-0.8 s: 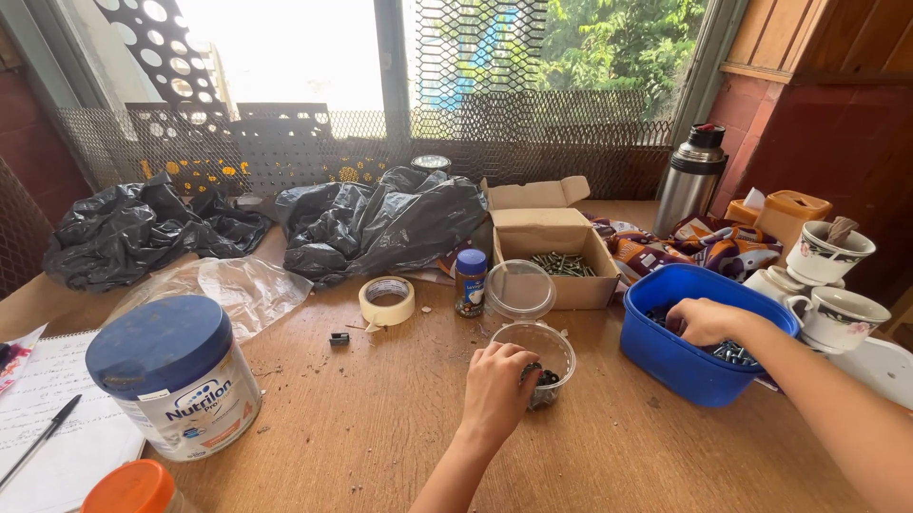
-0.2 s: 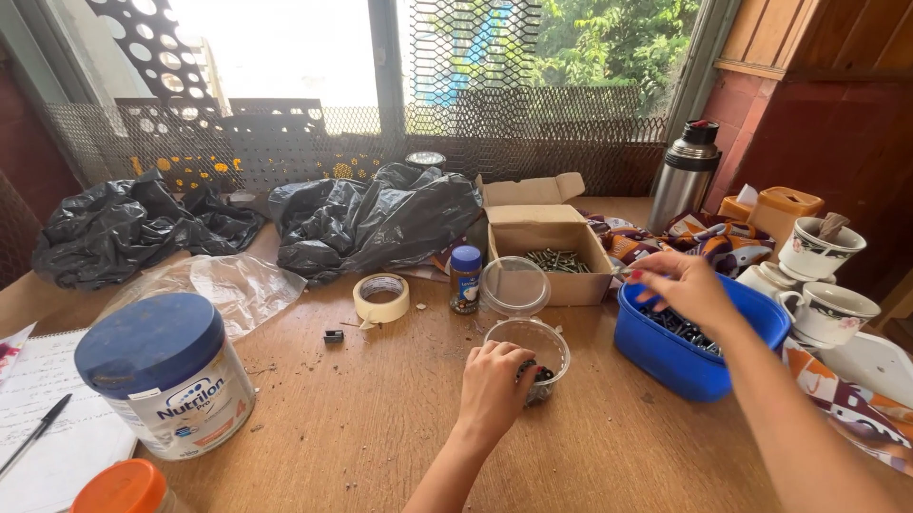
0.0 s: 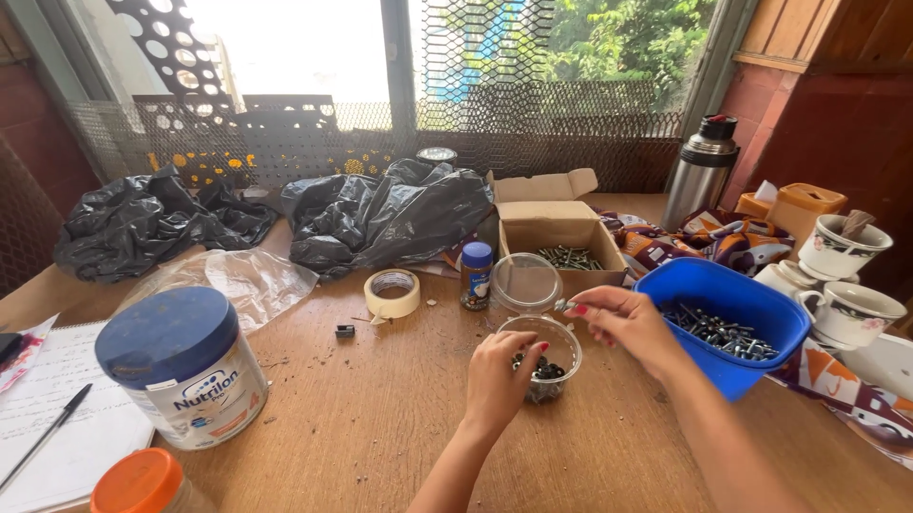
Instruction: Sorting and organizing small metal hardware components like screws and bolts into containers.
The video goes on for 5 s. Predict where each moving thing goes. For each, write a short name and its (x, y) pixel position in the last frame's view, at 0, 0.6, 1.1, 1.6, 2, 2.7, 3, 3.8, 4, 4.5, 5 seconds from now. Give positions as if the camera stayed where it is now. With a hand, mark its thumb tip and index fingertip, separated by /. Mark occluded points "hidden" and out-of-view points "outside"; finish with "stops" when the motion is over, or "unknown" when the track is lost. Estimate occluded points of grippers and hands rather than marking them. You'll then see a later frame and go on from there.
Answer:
small metal screw: (564, 306) (545, 330) (549, 330) (556, 343) (551, 337) (552, 336) (556, 346) (557, 347) (560, 347) (552, 344) (550, 339)
small black washer: hidden (536, 333) (533, 329) (545, 343) (537, 338) (540, 339) (548, 349) (549, 349) (550, 348) (545, 345) (539, 338)
left hand: (544, 344)/(538, 338) (544, 339)/(540, 325) (535, 334)/(538, 330) (548, 348)/(550, 343) (539, 342)/(540, 338) (541, 344)/(543, 339) (551, 354)/(553, 348) (550, 355)/(553, 349) (552, 354)/(554, 348) (548, 351)/(549, 346) (540, 342)/(543, 340)
right hand: (583, 313)/(571, 304) (542, 347)/(544, 330) (554, 339)/(552, 321) (563, 329)/(567, 361) (556, 344)/(557, 327) (554, 343)/(551, 326) (560, 329)/(566, 363) (558, 330)/(565, 366) (558, 325)/(567, 362) (558, 335)/(556, 350) (553, 349)/(552, 326)

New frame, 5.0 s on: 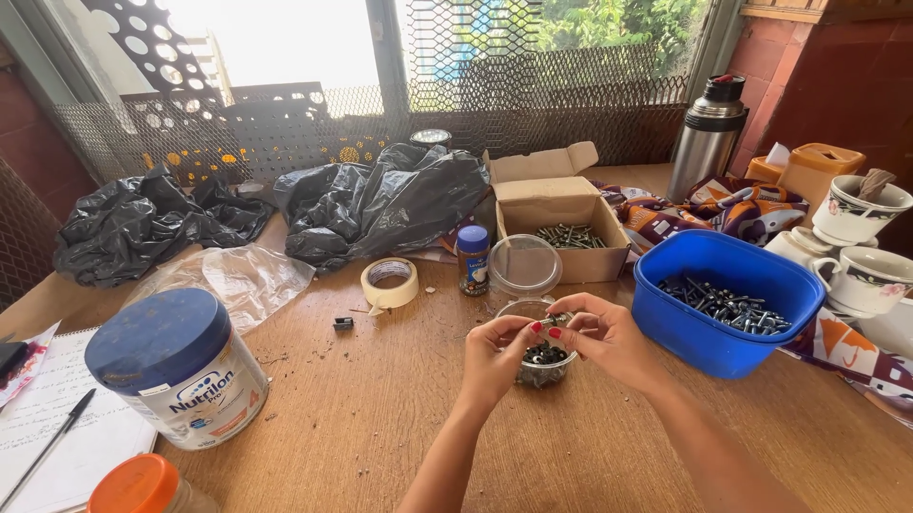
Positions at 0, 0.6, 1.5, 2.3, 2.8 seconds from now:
right hand: (555, 332)/(553, 309) (557, 306)/(571, 351) (565, 304)/(576, 341) (554, 321)/(551, 330) (557, 319)/(558, 348)

